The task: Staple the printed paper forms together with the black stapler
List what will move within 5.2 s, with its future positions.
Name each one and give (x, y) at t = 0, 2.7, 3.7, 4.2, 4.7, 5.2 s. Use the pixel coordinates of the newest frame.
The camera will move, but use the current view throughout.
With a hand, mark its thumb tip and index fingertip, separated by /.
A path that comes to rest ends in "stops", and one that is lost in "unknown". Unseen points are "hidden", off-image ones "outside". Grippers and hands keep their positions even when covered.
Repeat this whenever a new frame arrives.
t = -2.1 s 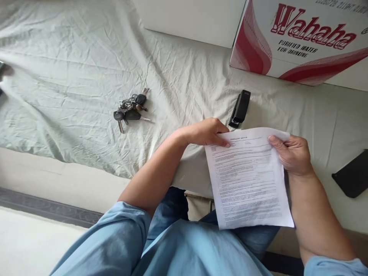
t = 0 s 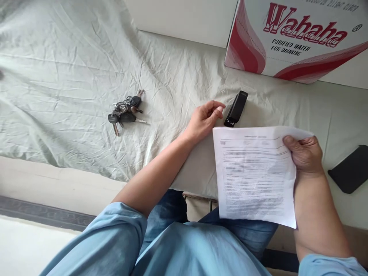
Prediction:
stack of printed paper forms: (256, 176) (252, 142) (272, 97) (267, 94) (264, 168) (248, 177)
right hand: (281, 136)/(278, 135) (286, 126)/(292, 122) (288, 143)/(318, 103) (269, 143)/(281, 132) outside/(295, 139) (263, 134)/(265, 138)

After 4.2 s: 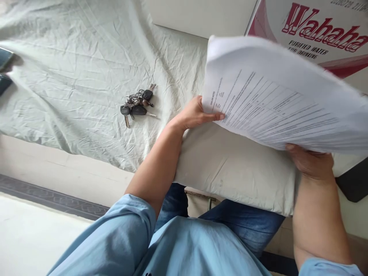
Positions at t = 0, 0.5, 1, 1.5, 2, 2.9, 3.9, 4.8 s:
stack of printed paper forms: (279, 96) (271, 169) (253, 178) (258, 179) (261, 175) (268, 165) (263, 145) (257, 142)
left hand: (227, 117)/(220, 109) (229, 126)/(217, 128) (232, 144)/(232, 142) (231, 125)/(236, 111) (230, 118)/(242, 110) (241, 103)/(233, 125) (248, 113)/(224, 121) unknown
right hand: (276, 146)/(289, 135) outside/(303, 144) (270, 136)/(272, 141) (276, 133)/(276, 135) (282, 133)/(283, 134) (309, 135)/(309, 134) (300, 127)/(302, 127) (308, 124)/(312, 130)

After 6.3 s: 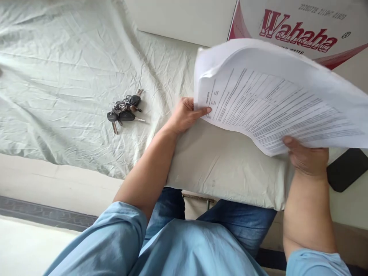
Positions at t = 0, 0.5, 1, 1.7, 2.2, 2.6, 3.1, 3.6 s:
stack of printed paper forms: (273, 98) (273, 113) (258, 129) (243, 176) (245, 172) (248, 173) (254, 166) (246, 142)
left hand: (216, 110)/(210, 108) (211, 116)/(205, 107) (206, 102)/(202, 111) (221, 134)/(224, 131) (217, 118)/(228, 110) (217, 123)/(234, 119) (224, 100)/(220, 124) (232, 118)/(209, 121)
right hand: (278, 142)/(307, 110) (266, 141)/(273, 131) (345, 171)/(290, 144) (254, 135)/(257, 141) (262, 130)/(265, 134) (264, 128)/(267, 133) (281, 130)/(283, 132) (278, 129)/(280, 123)

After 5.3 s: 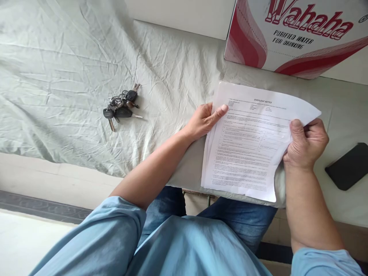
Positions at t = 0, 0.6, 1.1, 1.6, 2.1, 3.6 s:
stack of printed paper forms: (250, 140) (242, 71) (278, 100) (276, 105) (258, 127) (251, 174)
left hand: (233, 106)/(224, 119) (191, 77)/(203, 80) (208, 100)/(200, 95) (212, 114)/(207, 99) (212, 105)/(203, 114) (220, 117)/(227, 109)
right hand: (292, 120)/(296, 125) (285, 130)/(274, 117) (301, 147)/(349, 103) (274, 139)/(292, 128) (364, 149)/(288, 134) (262, 129)/(267, 133)

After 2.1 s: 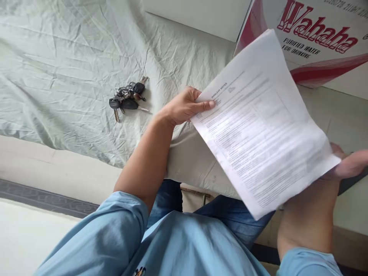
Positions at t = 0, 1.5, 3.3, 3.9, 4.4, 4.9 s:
stack of printed paper forms: (262, 129) (249, 175) (248, 144) stops
left hand: (219, 105)/(208, 112) (224, 118)/(231, 110) unknown
right hand: (358, 156)/(288, 139) (263, 132)/(267, 136) (280, 128)/(286, 125) (283, 126)/(288, 126) (283, 127)/(288, 127) (295, 126)/(298, 127)

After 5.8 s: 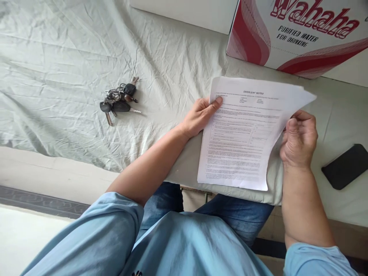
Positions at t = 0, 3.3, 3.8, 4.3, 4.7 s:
stack of printed paper forms: (244, 132) (242, 151) (242, 151) (236, 158) (235, 165)
left hand: (222, 93)/(227, 110) (222, 118)/(206, 124) (220, 118)/(204, 124) (219, 124)/(206, 129) (221, 127)/(205, 133)

